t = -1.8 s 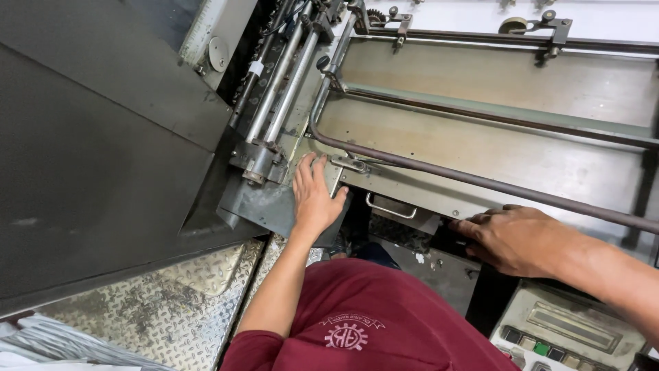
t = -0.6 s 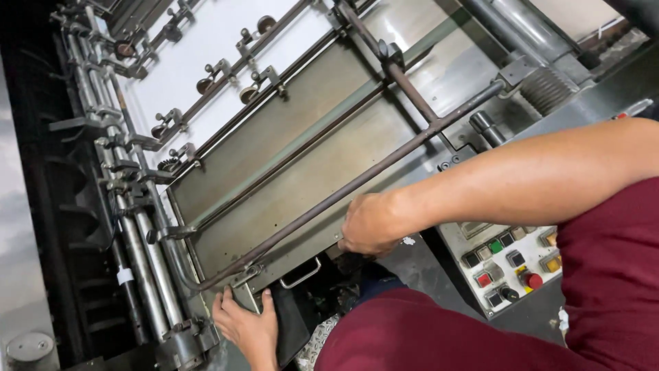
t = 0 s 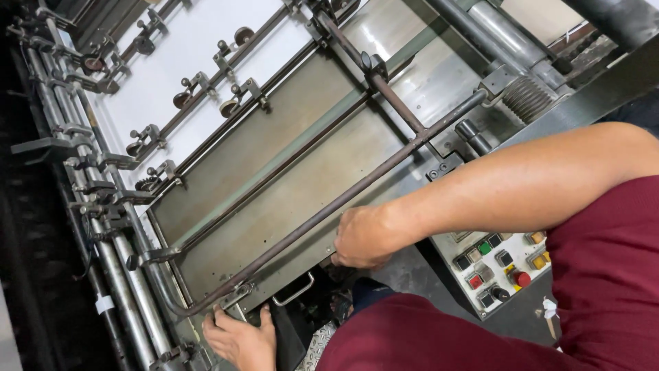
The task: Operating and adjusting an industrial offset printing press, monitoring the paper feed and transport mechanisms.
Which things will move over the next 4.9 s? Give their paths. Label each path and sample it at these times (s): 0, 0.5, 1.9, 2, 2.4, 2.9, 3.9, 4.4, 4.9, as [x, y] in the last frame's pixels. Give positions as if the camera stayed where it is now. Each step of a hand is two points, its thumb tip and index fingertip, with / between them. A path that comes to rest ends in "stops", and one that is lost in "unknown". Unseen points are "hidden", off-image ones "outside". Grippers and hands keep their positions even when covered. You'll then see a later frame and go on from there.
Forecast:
right hand: [365, 263]/[357, 253] [367, 257]/[353, 250] [359, 257]/[352, 247] [357, 256]/[352, 247] [366, 247]/[344, 246] [367, 251]/[341, 246] [370, 248]/[335, 244] [368, 248]/[335, 245] [363, 250]/[336, 246]

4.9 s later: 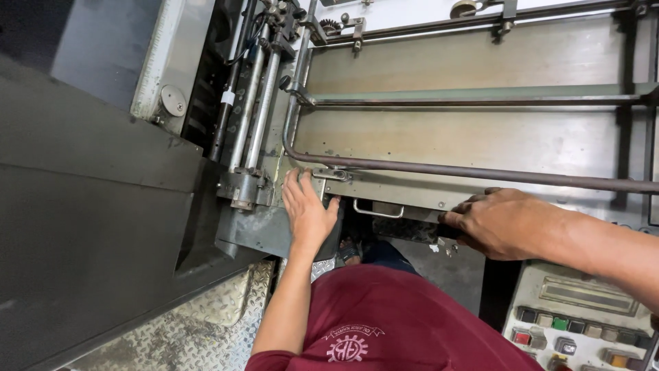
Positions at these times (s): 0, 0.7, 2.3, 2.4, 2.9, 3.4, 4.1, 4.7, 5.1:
right hand: [477, 236]/[445, 213] [475, 235]/[449, 214] [470, 236]/[447, 213] [471, 235]/[447, 212] [481, 235]/[448, 211] [479, 236]/[446, 211] [462, 241]/[447, 217] [463, 242]/[446, 214] [476, 238]/[447, 210]

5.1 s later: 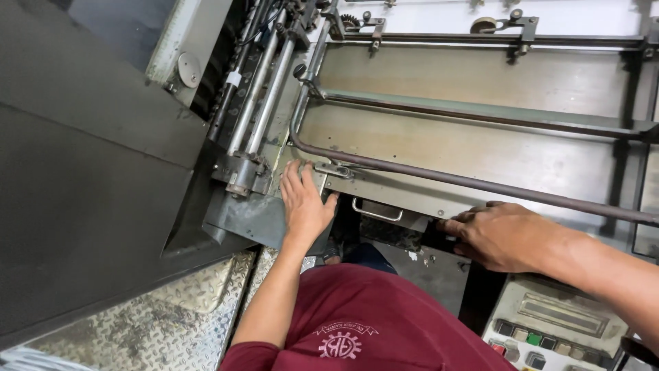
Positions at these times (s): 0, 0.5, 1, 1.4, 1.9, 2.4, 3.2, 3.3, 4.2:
right hand: [473, 250]/[446, 219] [481, 256]/[449, 217] [481, 255]/[449, 220] [483, 256]/[445, 220] [476, 257]/[446, 220] [460, 251]/[447, 222] stops

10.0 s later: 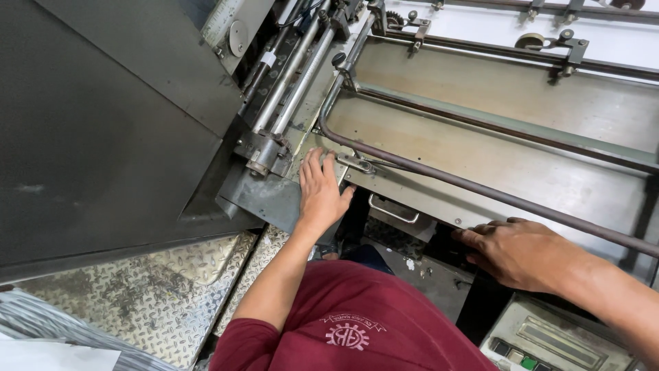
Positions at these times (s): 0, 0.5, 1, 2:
right hand: [471, 260]/[462, 233] [470, 260]/[463, 234] [484, 262]/[464, 232] [502, 274]/[491, 255]

